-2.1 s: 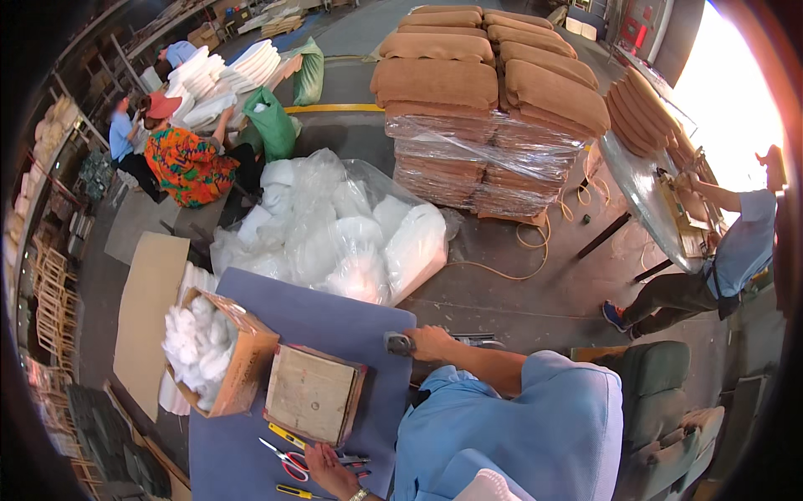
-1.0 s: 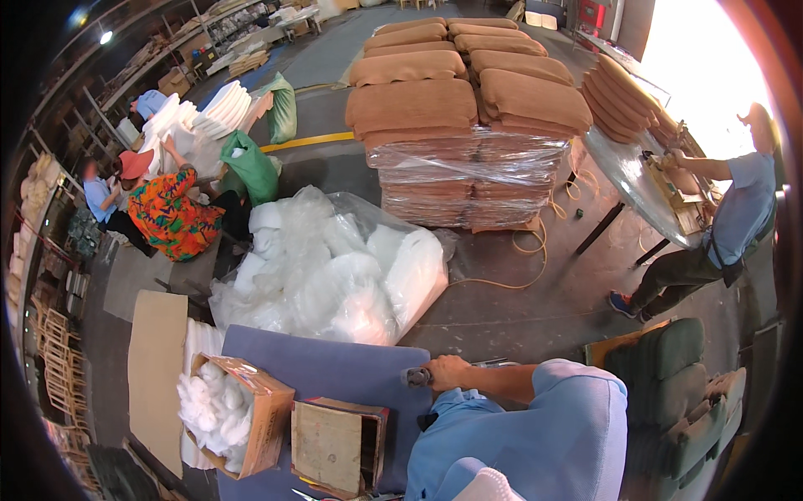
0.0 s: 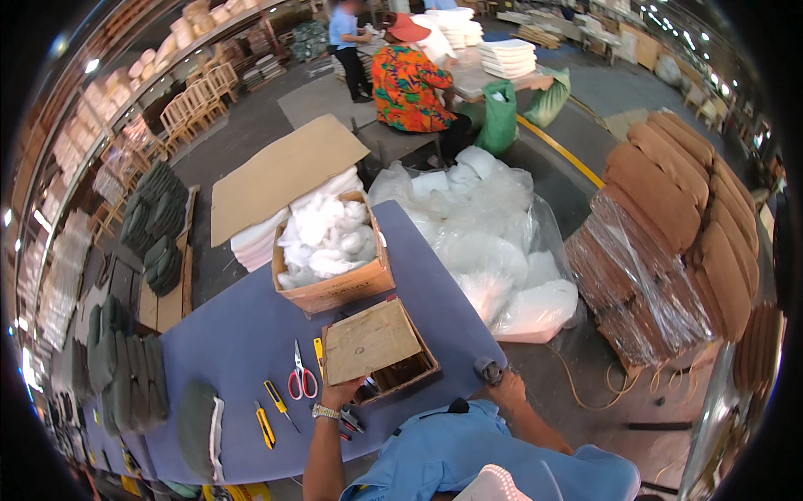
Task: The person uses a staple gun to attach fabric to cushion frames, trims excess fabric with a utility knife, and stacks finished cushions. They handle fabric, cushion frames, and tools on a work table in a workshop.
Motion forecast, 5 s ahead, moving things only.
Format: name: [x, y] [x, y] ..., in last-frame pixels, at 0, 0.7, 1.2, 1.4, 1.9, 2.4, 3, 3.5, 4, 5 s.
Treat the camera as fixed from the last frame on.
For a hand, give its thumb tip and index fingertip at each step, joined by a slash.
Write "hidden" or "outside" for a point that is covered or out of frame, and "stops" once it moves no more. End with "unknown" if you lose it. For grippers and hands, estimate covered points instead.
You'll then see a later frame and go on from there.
silver pneumatic staple gun: [491, 373] [499, 370] [496, 373] [482, 393] [392, 472] outside outside [218, 486] [181, 466] [223, 461]
strip of metal staples: hidden hidden [322, 390] [326, 418] outside outside outside hidden hidden hidden
green fabric cushion with open white edge: [199, 431] [199, 431] [199, 431] [199, 431] [199, 431] [199, 431] [199, 431] [199, 431] [199, 431] [220, 432]
left hand: [366, 374]/[360, 362] [305, 388]/[301, 384] [296, 384]/[293, 377] [281, 410]/[272, 402] outside outside outside outside [194, 476]/[183, 460] [206, 469]/[202, 466]
right hand: [488, 384]/[494, 372] [496, 372]/[515, 366] [495, 374]/[507, 363] [485, 393]/[491, 385] [408, 428]/[414, 442] outside outside [240, 420]/[223, 438] [210, 436]/[198, 440] [255, 466]/[250, 446]

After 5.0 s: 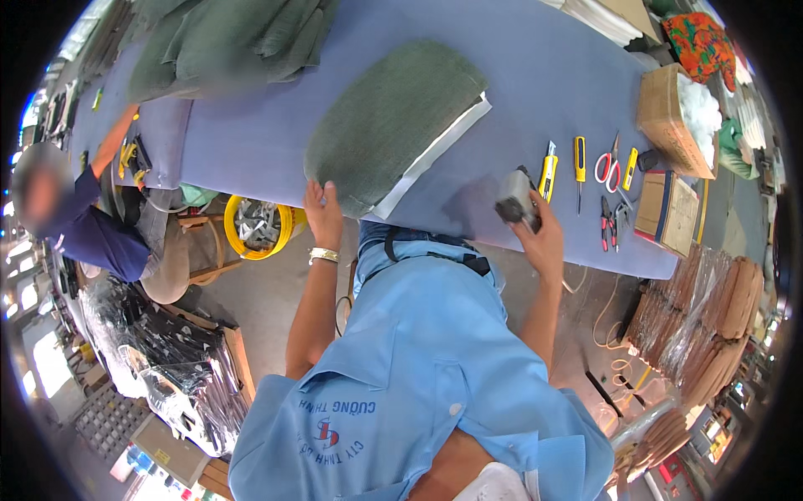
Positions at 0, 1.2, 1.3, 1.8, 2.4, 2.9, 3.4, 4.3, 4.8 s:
silver pneumatic staple gun: [521, 207] [496, 187] [496, 187] [496, 187] [496, 187] [496, 187] [507, 178] [450, 185] [456, 198]
green fabric cushion with open white edge: [395, 128] [422, 116] [424, 115] [411, 113] [407, 114] [431, 126] [439, 125] stops
left hand: [346, 178]/[325, 169] [365, 183]/[384, 186] [365, 182]/[385, 184] [354, 199]/[355, 195] [366, 158]/[373, 145] [412, 189]/[372, 148] [415, 187]/[375, 151] [421, 202]/[383, 155] [421, 206]/[385, 154]
right hand: [516, 223]/[533, 195] [429, 148]/[444, 161] [426, 142]/[442, 157] [384, 160]/[399, 176] [386, 164]/[396, 181] [491, 179]/[490, 179] [503, 193]/[516, 169] [454, 209]/[436, 167] [462, 224]/[439, 174]

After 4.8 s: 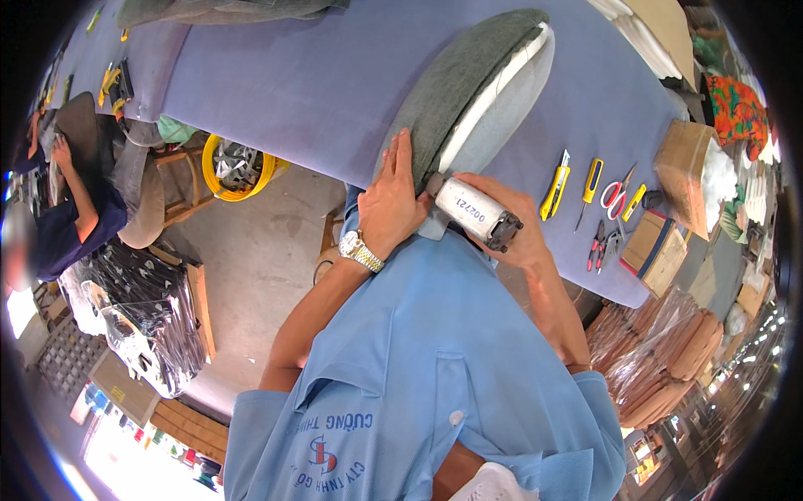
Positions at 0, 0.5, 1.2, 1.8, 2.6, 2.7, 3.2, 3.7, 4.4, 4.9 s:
silver pneumatic staple gun: [476, 212] [473, 219] [461, 218] [455, 224] [449, 227] [447, 227] [449, 230] [442, 230] stops
left hand: [425, 196]/[399, 131] [423, 195]/[401, 130] [414, 211]/[384, 145] [404, 211]/[389, 143] [400, 214]/[377, 158] [400, 213]/[373, 158] [392, 208]/[374, 153] [397, 213]/[389, 159] [397, 209]/[374, 160] [405, 212]/[368, 162]
right hand: [468, 232]/[459, 174] [464, 235]/[460, 183] [453, 234]/[452, 184] [446, 245]/[446, 192] [435, 245]/[438, 196] [435, 245]/[438, 194] [441, 244]/[439, 194] [436, 245]/[434, 197] [441, 237]/[433, 196] [440, 238]/[432, 201]

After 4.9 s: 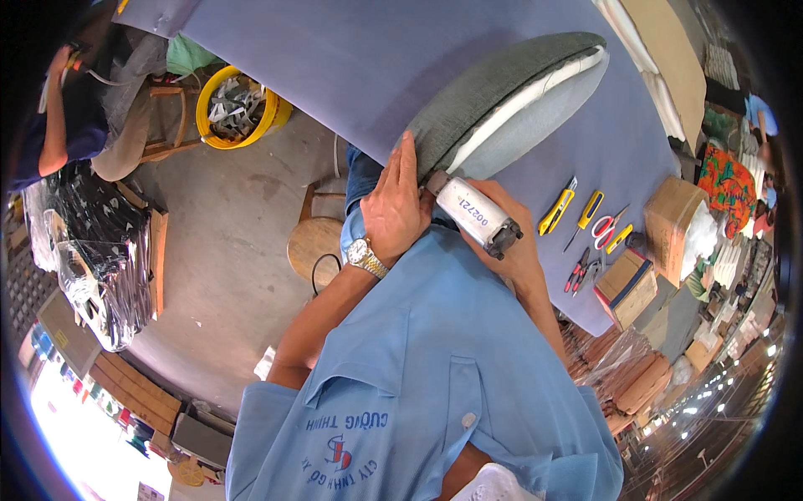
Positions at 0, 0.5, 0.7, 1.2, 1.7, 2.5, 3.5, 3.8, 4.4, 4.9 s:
silver pneumatic staple gun: [474, 214] [530, 197] [519, 181] stops
green fabric cushion with open white edge: [504, 110] [508, 118] [501, 120] [502, 115] [456, 45] [511, 83] [482, 82] [471, 86] [484, 83] [481, 78]
yellow and black utility knife: [557, 208] [557, 208] [557, 208] [557, 208] [557, 208] [557, 208] [551, 188] [560, 185] [645, 95] [603, 41]
left hand: [423, 193]/[403, 132] [446, 187]/[426, 138] [454, 187]/[434, 136] [476, 190]/[461, 138] [282, 74]/[303, 51] [484, 153]/[469, 119] [519, 25]/outside [526, 8]/outside [529, 0]/outside outside/[504, 1]
right hand: [463, 226]/[465, 187] [524, 200]/[541, 175] [563, 137]/[574, 120] [535, 88]/[561, 74] [537, 82]/[517, 27] [503, 87]/[496, 87] [538, 192]/[551, 193] [559, 178]/[569, 165] [631, 81]/[621, 62] [560, 20]/[575, 12]

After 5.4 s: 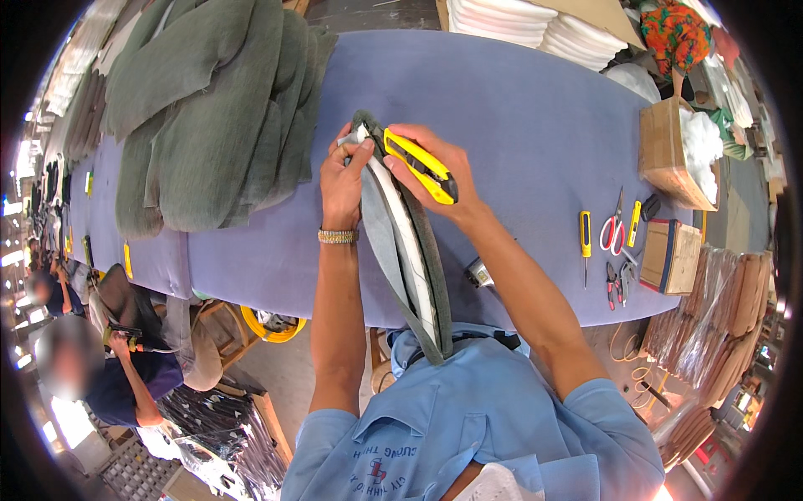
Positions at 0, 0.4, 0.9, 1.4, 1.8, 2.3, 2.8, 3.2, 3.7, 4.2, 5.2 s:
green fabric cushion with open white edge: [406, 240] [406, 241] [374, 240] [380, 244] [393, 242] [398, 244] [371, 211] [367, 225] [368, 202] [382, 219] [394, 229]
yellow and black utility knife: [420, 165] [416, 164] [431, 170] [434, 177] [448, 200] [464, 246] [485, 311] [472, 328] [457, 347] [462, 351] [470, 348]
thin green-grey fabric strip: hidden hidden hidden hidden hidden hidden hidden hidden hidden [412, 173] [423, 208]
left hand: [369, 142]/[372, 155] [369, 143]/[373, 152] [345, 140]/[350, 137] [350, 143]/[355, 145] [357, 145]/[357, 153] [353, 134]/[352, 141] [345, 101]/[353, 88] [403, 150]/[376, 133] [390, 166]/[371, 149] [394, 182]/[380, 181] [425, 188]/[414, 200]
right hand: [390, 161]/[394, 131] [390, 164]/[389, 136] [377, 177]/[376, 147] [392, 186]/[389, 155] [409, 199]/[408, 171] [428, 238]/[427, 211] [428, 291]/[428, 264] [401, 270]/[407, 242] [399, 279]/[409, 252] [405, 286]/[412, 256] [432, 323]/[436, 290]

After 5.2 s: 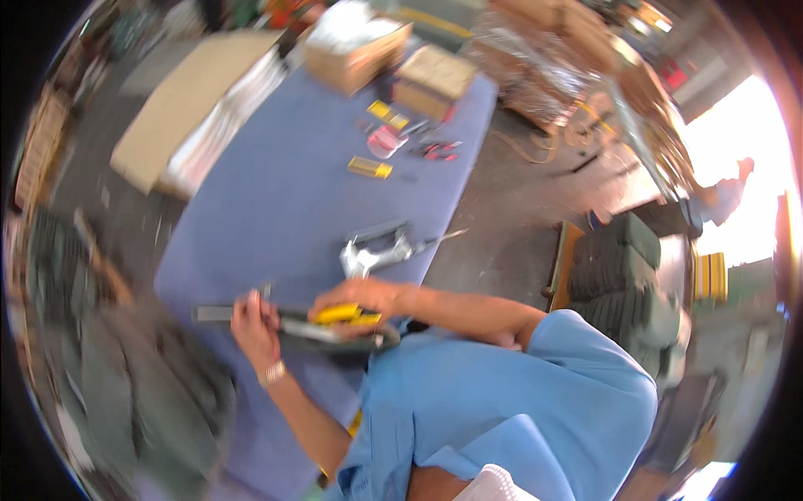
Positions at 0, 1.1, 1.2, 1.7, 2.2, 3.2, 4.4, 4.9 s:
green fabric cushion with open white edge: [299, 328] [304, 338] [301, 334] [297, 330] [308, 334] [305, 290] [305, 307] [287, 308]
yellow and black utility knife: [346, 316] [405, 339] [406, 339] [417, 336] [425, 340] hidden [377, 207] [377, 207]
thin green-grey fabric strip: [266, 301] [259, 301] [259, 297] [257, 292] [267, 337] [385, 437] hidden hidden
left hand: [252, 292]/[258, 304] [240, 306]/[247, 316] [239, 305]/[246, 316] [239, 299]/[246, 313] [215, 300]/[224, 309] [382, 440]/[384, 437] [312, 429]/[314, 417] [249, 320]/[262, 289]
right hand: [343, 334]/[319, 320] [386, 352]/[365, 339] [391, 353]/[370, 340] [401, 352]/[379, 340] [411, 351]/[391, 339] [350, 241]/[347, 232] [329, 313]/[320, 298] [304, 338]/[278, 298]

